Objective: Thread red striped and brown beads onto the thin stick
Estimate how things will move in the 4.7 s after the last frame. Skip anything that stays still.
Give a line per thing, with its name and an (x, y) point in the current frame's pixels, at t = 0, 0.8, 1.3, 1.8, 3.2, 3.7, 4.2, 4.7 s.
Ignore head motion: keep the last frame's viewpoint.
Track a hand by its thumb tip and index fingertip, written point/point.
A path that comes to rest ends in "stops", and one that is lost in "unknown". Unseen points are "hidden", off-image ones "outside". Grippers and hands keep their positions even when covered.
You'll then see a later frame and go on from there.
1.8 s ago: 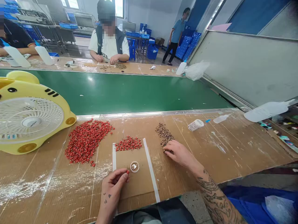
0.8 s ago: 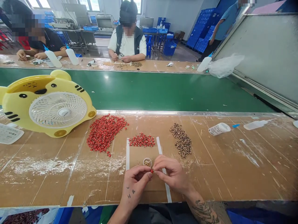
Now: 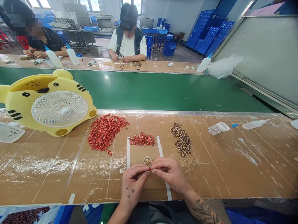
red striped bead: (150, 170) (149, 164) (155, 139) hidden hidden hidden hidden hidden
left hand: (149, 171)/(152, 171) (149, 167)/(152, 164) (108, 154)/(108, 150) (112, 154)/(114, 156) (138, 167)/(136, 162) (138, 173)/(134, 169) (141, 169)/(140, 164) (140, 166)/(142, 166)
right hand: (152, 171)/(150, 172) (150, 166)/(149, 168) (156, 139)/(154, 141) (159, 146)/(157, 149) (150, 160)/(152, 165) (151, 158)/(153, 164) (151, 159)/(153, 164) (155, 161)/(156, 166)

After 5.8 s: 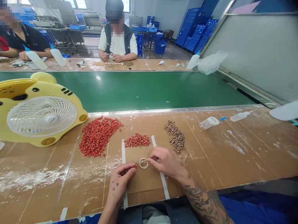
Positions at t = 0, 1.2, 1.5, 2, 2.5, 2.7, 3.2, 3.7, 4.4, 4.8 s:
red striped bead: (136, 167) (137, 168) (144, 171) (144, 172) (142, 172) (143, 173) (142, 173) (150, 147) (150, 136) hidden
small brown bead: hidden (165, 154) (150, 170) (145, 171) hidden hidden hidden hidden hidden hidden
left hand: (135, 168)/(134, 166) (137, 170)/(136, 167) (143, 173)/(144, 171) (142, 175)/(146, 174) (139, 177)/(144, 175) (141, 177)/(144, 177) (141, 177)/(143, 177) (126, 163)/(126, 157) (103, 158)/(104, 158) (104, 161)/(104, 164)
right hand: (148, 159)/(152, 162) (169, 154)/(166, 156) (150, 170)/(149, 170) (145, 173)/(144, 173) (143, 174)/(141, 174) (144, 175)/(142, 176) (143, 175)/(142, 178) (150, 147)/(148, 148) (152, 136)/(149, 138) (150, 157)/(147, 157)

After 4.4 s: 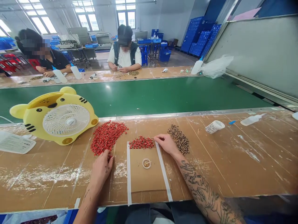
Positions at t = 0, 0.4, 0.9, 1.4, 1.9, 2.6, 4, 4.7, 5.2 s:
red striped bead: hidden hidden (129, 164) (136, 165) (139, 164) (142, 168) stops
small brown bead: hidden hidden hidden hidden hidden hidden hidden (174, 152) (151, 166)
left hand: (111, 157)/(111, 158) (111, 160)/(111, 162) (128, 163)/(128, 164) (137, 166)/(135, 166) (139, 166)/(137, 164) (142, 168)/(141, 167) (140, 169)/(139, 167) (140, 169)/(140, 167) (141, 170)/(142, 169)
right hand: (155, 138)/(152, 141) (153, 158)/(150, 158) (147, 164)/(149, 167) (149, 161)/(152, 165) (149, 160)/(152, 165) (151, 159)/(153, 165) (181, 154)/(179, 157) (177, 152)/(176, 157) (153, 167)/(151, 168)

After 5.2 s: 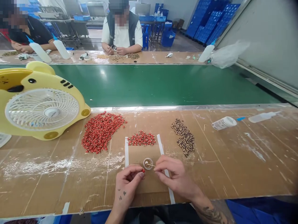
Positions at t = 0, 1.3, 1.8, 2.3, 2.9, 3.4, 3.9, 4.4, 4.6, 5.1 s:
thin wooden stick: (151, 165) (151, 165) (151, 165) (151, 165) (151, 165) (149, 166) (149, 159) (149, 163) (150, 162) (147, 165)
red striped bead: (143, 170) (146, 177) (146, 174) (155, 136) hidden hidden hidden hidden hidden hidden
red striped bead: hidden hidden hidden hidden (109, 151) (133, 164) (140, 169) (140, 166) stops
small brown bead: (155, 170) (148, 176) hidden hidden hidden hidden hidden hidden hidden hidden
left hand: (143, 173)/(143, 171) (145, 178)/(147, 178) (145, 176)/(147, 177) (107, 153)/(109, 148) (107, 154)/(109, 153) (134, 165)/(132, 165) (140, 169)/(138, 167) (140, 167)/(139, 164) stops
right hand: (158, 171)/(155, 173) (149, 177)/(151, 182) (148, 175)/(149, 177) (156, 135)/(155, 133) (160, 147)/(158, 146) (154, 167)/(153, 170) (151, 159)/(152, 164) (152, 162)/(154, 167) (155, 161)/(157, 166) (153, 162)/(153, 167)

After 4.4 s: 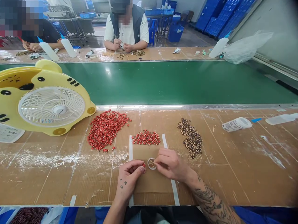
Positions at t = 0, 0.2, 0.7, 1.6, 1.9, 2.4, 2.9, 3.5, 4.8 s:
red striped bead: (144, 166) (145, 165) (145, 166) (144, 165) (145, 165) (144, 165) (149, 172) (150, 175) (157, 134)
small brown bead: hidden hidden hidden hidden hidden (179, 150) (153, 171) (151, 175) hidden
left hand: (144, 166)/(143, 163) (145, 167)/(144, 164) (146, 167)/(145, 164) (145, 167)/(143, 163) (145, 167)/(143, 163) (144, 167)/(143, 164) (149, 174)/(150, 173) (148, 177)/(149, 179) (114, 151)/(119, 150)
right hand: (156, 162)/(158, 167) (159, 161)/(161, 166) (157, 163)/(158, 168) (178, 150)/(176, 151) (189, 145)/(186, 148) (182, 151)/(180, 153) (154, 173)/(154, 174) (152, 176)/(149, 178) (158, 135)/(155, 135)

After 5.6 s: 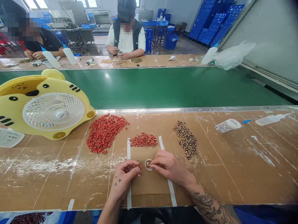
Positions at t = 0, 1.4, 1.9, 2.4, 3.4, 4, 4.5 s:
red striped bead: (140, 166) (142, 166) (142, 167) (141, 167) (141, 167) (141, 168) (145, 172)
small brown bead: hidden hidden hidden hidden hidden (169, 151) (148, 170)
left hand: (142, 168)/(140, 165) (142, 168)/(142, 166) (142, 169)/(142, 166) (140, 168)/(140, 166) (141, 168)/(140, 166) (142, 169)/(141, 166) (144, 175)/(147, 174)
right hand: (151, 165)/(151, 168) (155, 165)/(155, 168) (152, 163)/(153, 168) (163, 154)/(163, 155) (177, 147)/(174, 149) (171, 151)/(169, 154) (148, 170)/(146, 172)

